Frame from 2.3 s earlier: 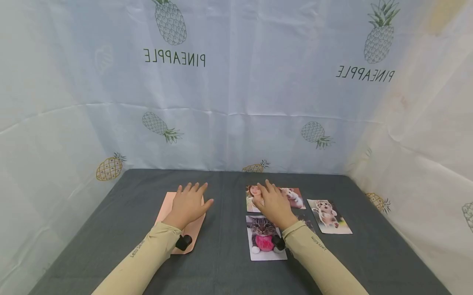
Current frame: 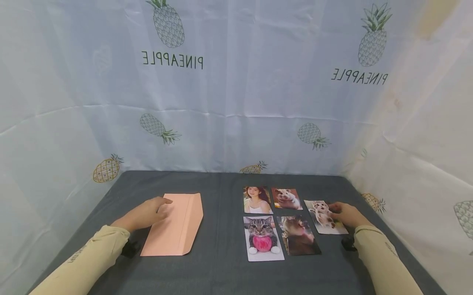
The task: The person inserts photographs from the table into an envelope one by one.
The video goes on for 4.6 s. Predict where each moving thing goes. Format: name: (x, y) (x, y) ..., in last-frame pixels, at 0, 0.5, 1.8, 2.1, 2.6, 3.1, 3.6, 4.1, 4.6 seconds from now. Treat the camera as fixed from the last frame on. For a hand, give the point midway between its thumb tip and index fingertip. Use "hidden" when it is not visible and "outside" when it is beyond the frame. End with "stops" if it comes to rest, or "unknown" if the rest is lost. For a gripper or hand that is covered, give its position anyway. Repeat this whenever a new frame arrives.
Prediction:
peach paper envelope: (174, 223) (174, 223) (174, 223) (178, 222) (189, 224) (199, 224) (204, 225) (210, 224) (215, 222)
left hand: (167, 211) (170, 222) (170, 226) (172, 225) (184, 225) (193, 226) (198, 227) (205, 227) (209, 225)
right hand: (333, 214) (330, 219) stops

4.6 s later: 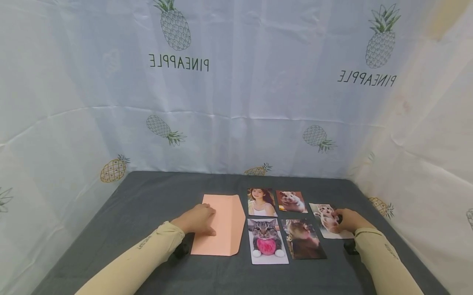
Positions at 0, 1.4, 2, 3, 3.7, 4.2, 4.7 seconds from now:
white kitten photo: (330, 220) (330, 220) (329, 220) (334, 216) (307, 198) (280, 205) (263, 218)
right hand: (335, 226) (335, 222) (338, 216) (342, 208) (317, 192) (288, 198) (269, 208)

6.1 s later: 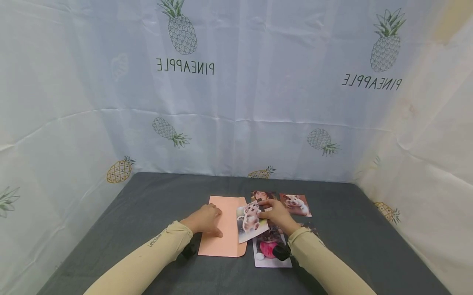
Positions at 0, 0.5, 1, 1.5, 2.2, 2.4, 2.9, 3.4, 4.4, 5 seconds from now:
white kitten photo: (253, 221) (251, 221) (249, 222) (248, 222) (247, 222) (248, 223) (247, 221) (246, 222) (244, 222) (241, 223)

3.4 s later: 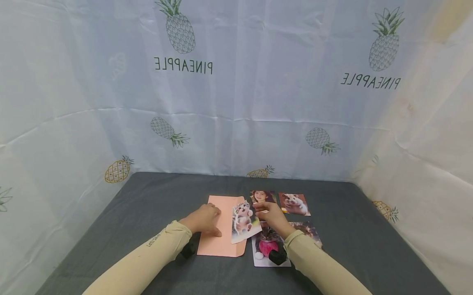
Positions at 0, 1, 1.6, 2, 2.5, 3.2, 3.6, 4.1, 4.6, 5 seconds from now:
white kitten photo: (245, 221) (243, 221) (240, 222) (239, 223) (238, 223) (236, 225) stops
right hand: (255, 213) (251, 217) (249, 216) (248, 217) (246, 220) (239, 224) (237, 225) stops

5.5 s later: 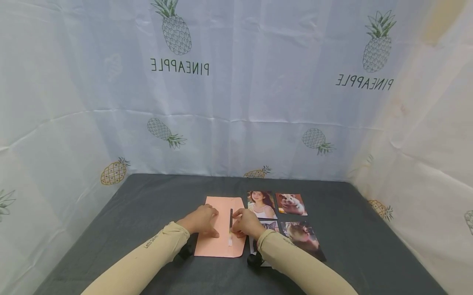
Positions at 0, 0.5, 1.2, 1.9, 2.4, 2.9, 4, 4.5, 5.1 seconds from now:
dark brown animal photo: (303, 240) (303, 240) (303, 240) (303, 240) (303, 240) (303, 240) (303, 241) (304, 237) (300, 224)
right hand: (231, 227) (232, 225) (261, 203) (304, 207) (313, 226) (311, 232) (311, 232) (313, 224) (312, 208)

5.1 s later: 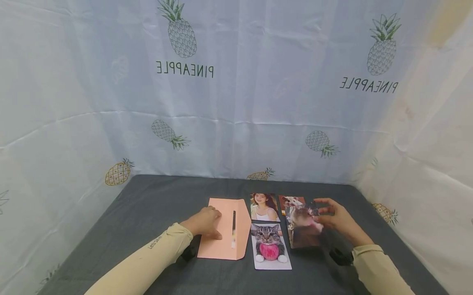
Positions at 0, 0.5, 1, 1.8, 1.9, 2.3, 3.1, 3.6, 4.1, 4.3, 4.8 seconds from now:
dark brown animal photo: (305, 225) (291, 216) (276, 214) (261, 218) (260, 219) (258, 220) (253, 219) (251, 221) stops
right hand: (316, 211) (304, 204) (289, 202) (270, 206) (269, 207) (266, 208) (261, 206) (259, 206) (258, 208) stops

